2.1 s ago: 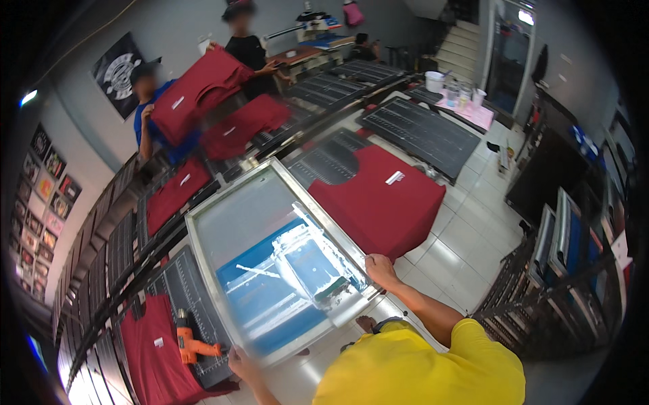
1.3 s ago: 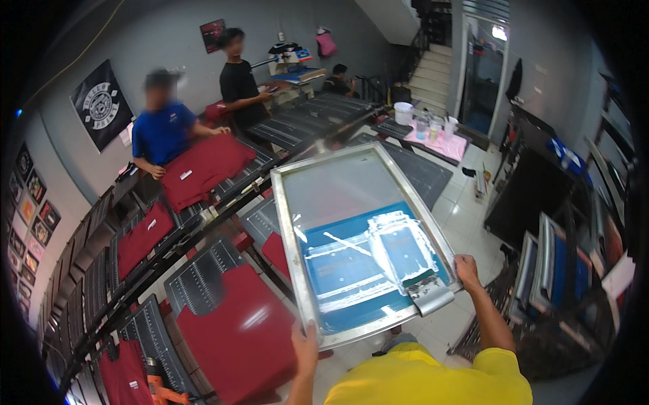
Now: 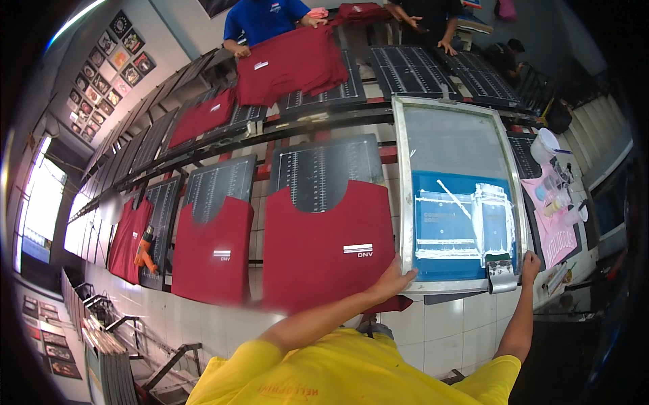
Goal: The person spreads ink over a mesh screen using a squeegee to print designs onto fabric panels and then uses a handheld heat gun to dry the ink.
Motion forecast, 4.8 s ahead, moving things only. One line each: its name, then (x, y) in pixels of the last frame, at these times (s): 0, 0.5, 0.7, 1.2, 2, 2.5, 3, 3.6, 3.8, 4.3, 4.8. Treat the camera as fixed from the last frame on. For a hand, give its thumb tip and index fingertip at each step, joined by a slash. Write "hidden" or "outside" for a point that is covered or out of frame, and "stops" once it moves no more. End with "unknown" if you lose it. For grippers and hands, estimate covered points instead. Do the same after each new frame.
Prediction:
metal-framed blue mesh printing screen: (460, 194) (452, 184) stops
orange heat gun: (144, 251) (144, 251) (144, 251) (148, 252) (136, 258) (140, 254) (150, 245) (190, 257) stops
left hand: (416, 269)/(399, 252) (340, 286)/(348, 275) (225, 268)/(230, 264) (158, 261)/(154, 268) (154, 276)/(145, 272) (160, 309)/(151, 282) (193, 307)/(191, 301) (173, 275)/(173, 282) (175, 277)/(174, 284) (177, 280)/(171, 287) (174, 287)/(168, 294)
right hand: (528, 252)/(527, 258) (547, 255)/(549, 250) (535, 267)/(540, 259) (368, 280)/(373, 269) (163, 288)/(163, 271) (155, 272)/(161, 261) (169, 264)/(182, 259) (212, 267)/(221, 270) stops

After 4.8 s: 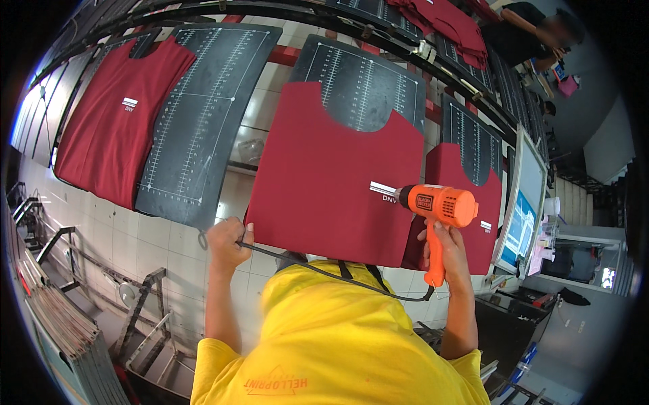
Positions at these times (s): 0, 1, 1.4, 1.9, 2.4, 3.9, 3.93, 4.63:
orange heat gun: (437, 207) (430, 202) (425, 201) (419, 197) (416, 193) (432, 217) (434, 217) (439, 203)
left hand: (249, 225)/(237, 240) (251, 230)/(241, 247) (249, 230)/(241, 247) (246, 230)/(237, 249) (244, 231)/(236, 249) (261, 229)/(252, 244) stops
right hand: (438, 221)/(429, 221) (432, 219)/(424, 220) (427, 218)/(418, 217) (419, 215)/(411, 215) (415, 213)/(406, 212) (433, 232)/(425, 231) (434, 232)/(425, 231) (439, 219)/(430, 219)

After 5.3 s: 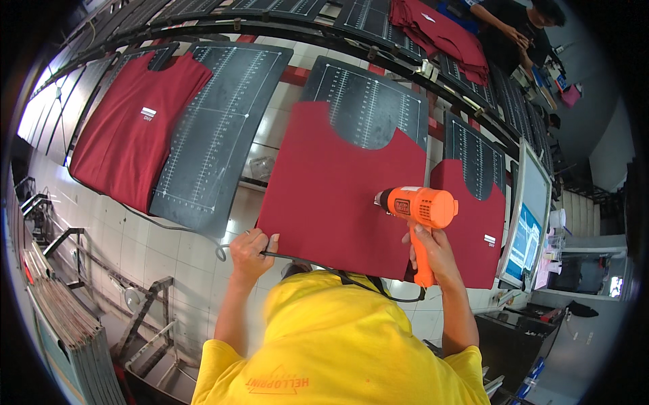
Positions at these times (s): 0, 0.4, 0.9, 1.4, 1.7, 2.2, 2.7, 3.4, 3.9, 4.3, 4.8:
orange heat gun: (418, 209) (411, 212) (429, 226) (441, 225) (421, 213) (484, 237) (522, 257) (521, 249) (519, 249) stops
left hand: (275, 236)/(262, 250) (273, 236)/(261, 250) (279, 231)/(265, 245) (289, 236)/(274, 249) (291, 245)/(278, 261) (325, 275)/(314, 290) (404, 297)/(399, 299) (416, 284)/(412, 290) (415, 281)/(410, 287) stops
right hand: (417, 227)/(409, 226) (413, 230)/(406, 230) (430, 242)/(421, 245) (437, 241)/(429, 243) (418, 232)/(410, 236) (482, 253)/(471, 248) (521, 265)/(512, 264) (519, 257)/(511, 257) (518, 257)/(510, 258) stops

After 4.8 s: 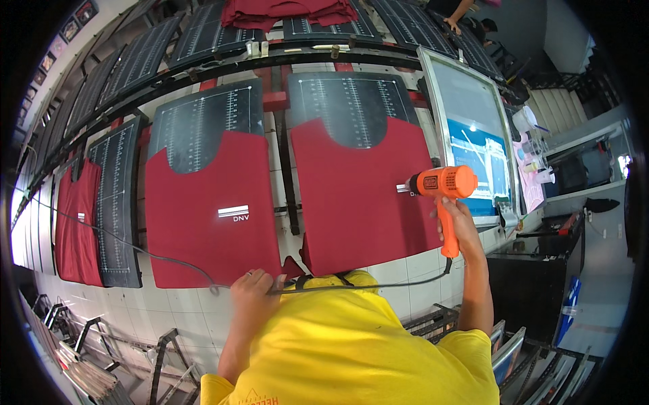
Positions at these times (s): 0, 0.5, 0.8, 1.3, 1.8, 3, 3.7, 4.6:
orange heat gun: (444, 185) (441, 185) (439, 185) (443, 190) (450, 191) (456, 198) (446, 190) (446, 192)

